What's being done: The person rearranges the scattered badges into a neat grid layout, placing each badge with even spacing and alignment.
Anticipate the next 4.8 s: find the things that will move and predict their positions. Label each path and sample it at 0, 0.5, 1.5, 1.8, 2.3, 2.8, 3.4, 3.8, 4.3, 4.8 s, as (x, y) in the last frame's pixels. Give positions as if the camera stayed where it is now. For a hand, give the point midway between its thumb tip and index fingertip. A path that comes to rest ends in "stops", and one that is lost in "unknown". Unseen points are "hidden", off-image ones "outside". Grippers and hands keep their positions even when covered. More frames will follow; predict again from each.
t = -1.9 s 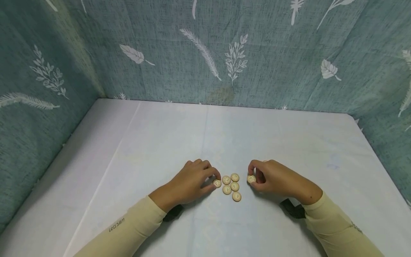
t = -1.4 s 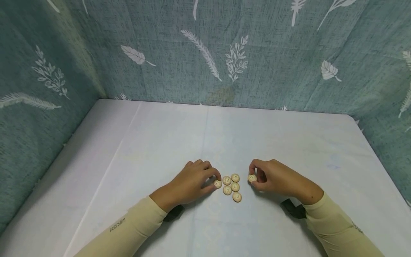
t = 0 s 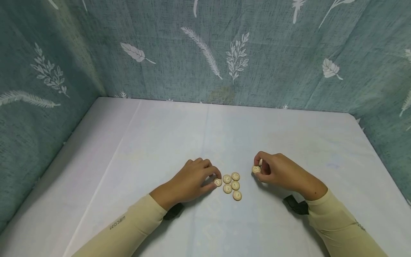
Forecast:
round cream badge: (256, 170) (258, 168) (261, 165) (262, 164) (265, 162) (267, 161) (271, 160) (274, 160) stops
right hand: (251, 171) (252, 170) (255, 167) (256, 165) (260, 163) (261, 162) (264, 161) (267, 162) stops

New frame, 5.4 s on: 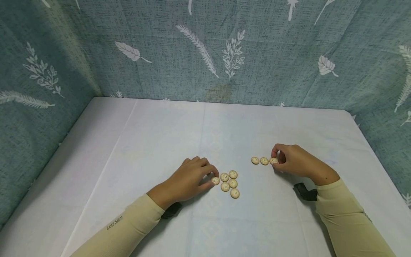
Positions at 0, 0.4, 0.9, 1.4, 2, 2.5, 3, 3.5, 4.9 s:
right hand: (267, 162) (267, 162) (268, 162) (267, 159) (261, 155) (253, 160) (246, 166) (240, 172) (234, 178)

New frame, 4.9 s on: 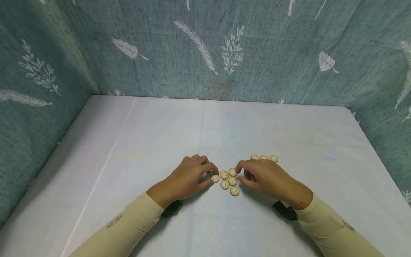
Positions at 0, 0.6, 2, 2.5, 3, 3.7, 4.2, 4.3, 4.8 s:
right hand: (234, 176) (226, 189) (223, 190) (224, 190) stops

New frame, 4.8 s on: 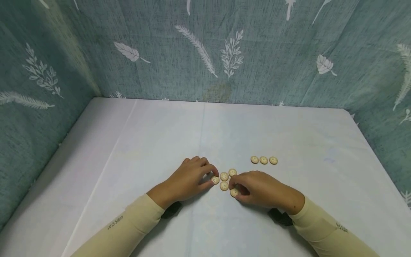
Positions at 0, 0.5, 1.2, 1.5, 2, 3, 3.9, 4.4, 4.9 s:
round cream badge: (234, 192) (234, 191) (237, 184) (239, 178) (244, 171) (255, 156) (270, 146) (272, 148) (272, 150)
right hand: (227, 192) (227, 192) (232, 185) (233, 178) (238, 172) (249, 157) (263, 147) (264, 149) (264, 151)

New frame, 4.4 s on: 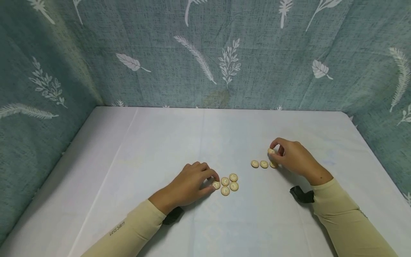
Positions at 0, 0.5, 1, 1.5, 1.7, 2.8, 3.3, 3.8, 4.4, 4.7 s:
right hand: (264, 152) (264, 155) (263, 155) (263, 154) (261, 154) (233, 176) (228, 184) (226, 190) stops

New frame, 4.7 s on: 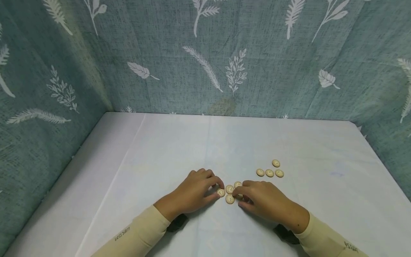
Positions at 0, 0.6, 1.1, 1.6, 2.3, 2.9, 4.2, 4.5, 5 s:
round cream badge: (240, 196) (239, 195) (238, 195) (239, 195) (239, 196) (239, 196) (243, 199) (246, 191) (249, 178)
right hand: (230, 200) (231, 196) (232, 195) (234, 195) (234, 196) (234, 195) (238, 198) (242, 191) (245, 179)

